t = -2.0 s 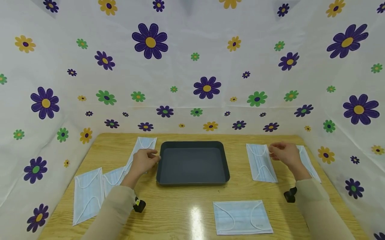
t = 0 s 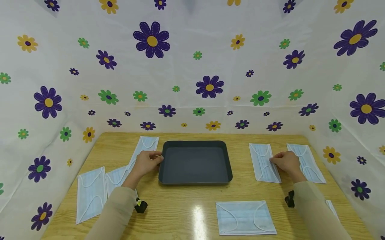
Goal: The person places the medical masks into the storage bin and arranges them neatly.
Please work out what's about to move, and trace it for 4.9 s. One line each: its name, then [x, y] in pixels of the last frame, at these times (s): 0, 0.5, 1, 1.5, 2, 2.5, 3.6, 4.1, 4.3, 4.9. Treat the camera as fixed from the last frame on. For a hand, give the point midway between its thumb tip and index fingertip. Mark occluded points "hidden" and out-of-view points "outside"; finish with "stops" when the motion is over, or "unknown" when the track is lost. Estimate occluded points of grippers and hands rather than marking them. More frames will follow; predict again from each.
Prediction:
light blue medical mask: [265, 163] [265, 162] [266, 161] [267, 162] [266, 159] [263, 156] [253, 151] [246, 151] [243, 151] [228, 151]
right hand: [272, 159] [272, 159] [274, 157] [274, 156] [272, 152] [268, 148] [255, 141] [247, 141] [244, 142] [229, 142]

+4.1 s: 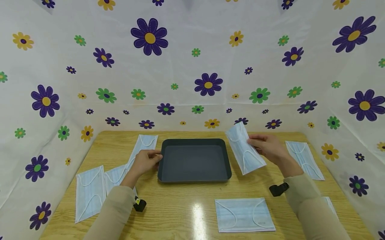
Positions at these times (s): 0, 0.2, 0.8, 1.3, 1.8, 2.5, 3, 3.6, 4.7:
light blue medical mask: [245, 149] [242, 149] [227, 149] [217, 150] [207, 153] [198, 156] [198, 159] [198, 160] [195, 163]
right hand: [246, 139] [243, 139] [228, 140] [218, 140] [208, 142] [199, 146] [200, 149] [201, 149] [205, 152]

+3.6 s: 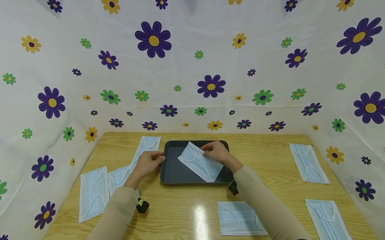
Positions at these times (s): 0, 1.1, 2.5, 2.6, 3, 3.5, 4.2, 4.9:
right hand: [203, 151] [207, 154] [206, 158] [206, 158] [206, 158] [207, 154] [233, 158] [250, 183]

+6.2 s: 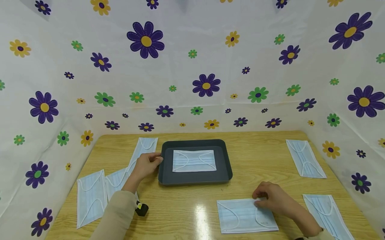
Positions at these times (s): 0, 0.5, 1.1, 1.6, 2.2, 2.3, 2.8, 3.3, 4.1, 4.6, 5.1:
light blue medical mask: [247, 216] [247, 213] [248, 210] [249, 208] [250, 206] [249, 206] [247, 201] [238, 186] [228, 166] stops
right hand: [252, 200] [253, 200] [255, 198] [257, 194] [251, 193] [251, 193] [251, 188] [245, 177] [236, 161] stops

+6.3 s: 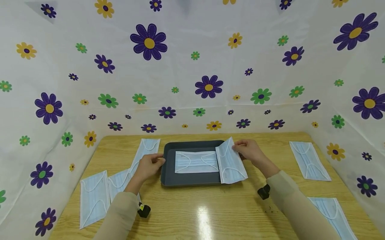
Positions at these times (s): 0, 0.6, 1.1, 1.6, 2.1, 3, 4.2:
right hand: [233, 146] [240, 145] [243, 146] [244, 146] [247, 149] [239, 153] [240, 153]

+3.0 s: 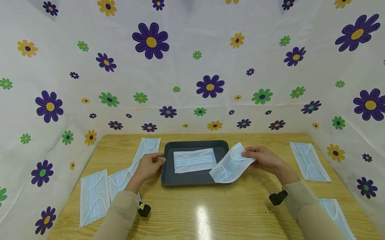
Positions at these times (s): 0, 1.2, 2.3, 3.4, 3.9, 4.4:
light blue medical mask: [232, 164] [229, 163] [204, 155] [196, 157] stops
right hand: [240, 153] [240, 153] [218, 148] [209, 149] [214, 150] [214, 152]

